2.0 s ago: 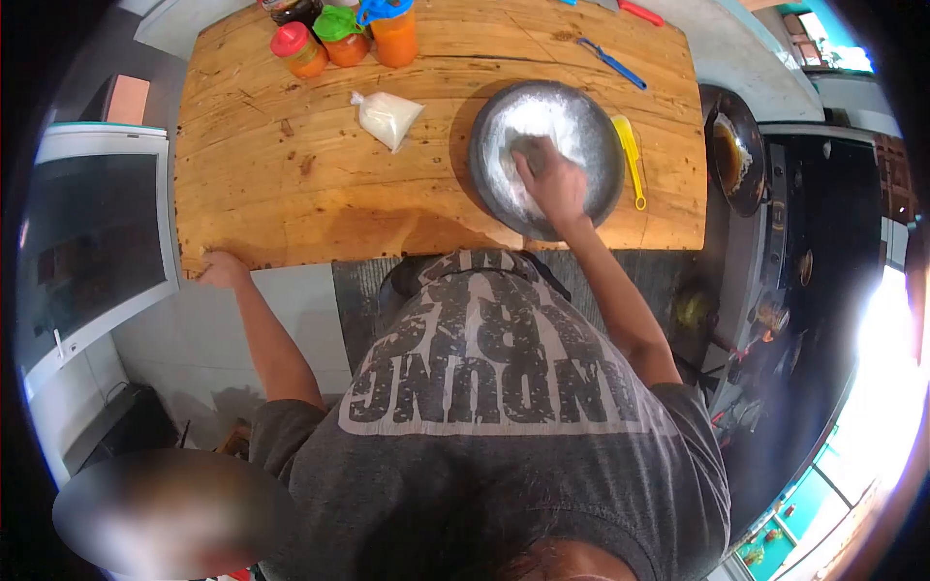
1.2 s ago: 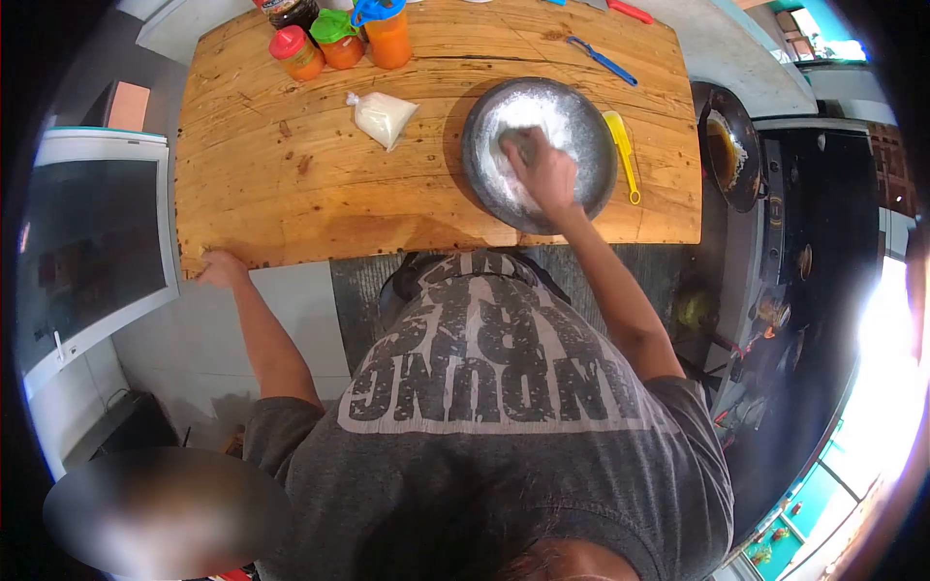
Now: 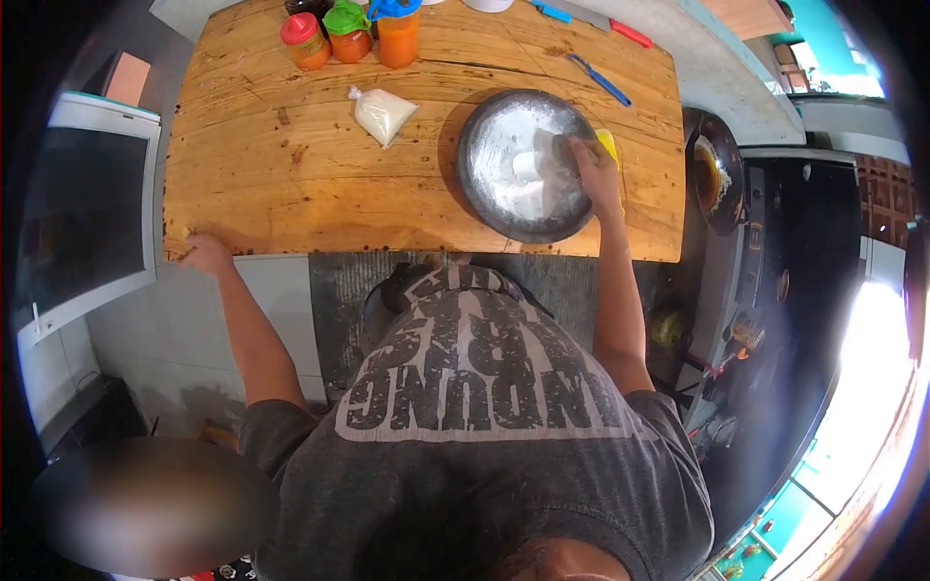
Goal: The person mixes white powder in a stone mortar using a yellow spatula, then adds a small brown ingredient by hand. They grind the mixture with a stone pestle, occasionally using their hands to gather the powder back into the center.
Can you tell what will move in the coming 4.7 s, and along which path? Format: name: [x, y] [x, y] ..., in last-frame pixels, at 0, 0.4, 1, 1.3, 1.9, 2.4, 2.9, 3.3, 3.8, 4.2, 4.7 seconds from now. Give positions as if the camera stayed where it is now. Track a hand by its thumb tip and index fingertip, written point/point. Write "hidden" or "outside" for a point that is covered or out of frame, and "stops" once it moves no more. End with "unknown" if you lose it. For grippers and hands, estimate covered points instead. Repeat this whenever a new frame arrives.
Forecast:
grey stone pestle: [567, 151] [555, 134] [552, 117] [540, 119] [534, 132] [540, 143] [543, 147] [586, 163] [592, 170] stops
left hand: [189, 234]/[181, 261] [196, 231]/[180, 263] [232, 234]/[216, 261] [250, 233]/[232, 261] [258, 234]/[236, 261] [249, 228]/[231, 260] [248, 231]/[238, 255] [291, 195]/[245, 212] [470, 220]/[447, 157] stops
right hand: [574, 141]/[573, 146] [561, 124]/[564, 130] [549, 109]/[557, 108] [535, 114]/[545, 104] [526, 134]/[536, 123] [537, 138]/[544, 134] [532, 151]/[549, 140] [581, 165]/[600, 156] [590, 174]/[609, 167] [593, 174]/[609, 165] [601, 170]/[613, 162]

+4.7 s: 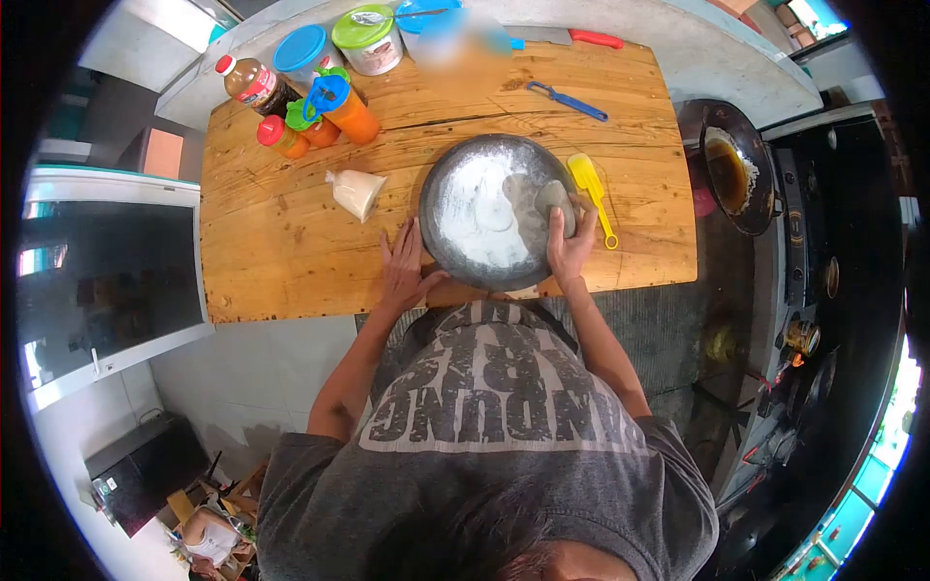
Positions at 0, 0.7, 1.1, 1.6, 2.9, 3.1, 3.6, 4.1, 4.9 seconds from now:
round dark stone mortar: [497, 212] [495, 185] stops
grey stone pestle: [555, 206] [538, 172] stops
left hand: [449, 273]/[415, 222] [449, 246]/[415, 200] [285, 253]/[305, 221] [354, 253]/[350, 233] [399, 283]/[374, 254] [397, 270]/[372, 243] [387, 286]/[363, 259] [389, 265]/[374, 249] [478, 161]/[491, 182]
right hand: [555, 207]/[571, 195] [535, 173]/[553, 162] stops

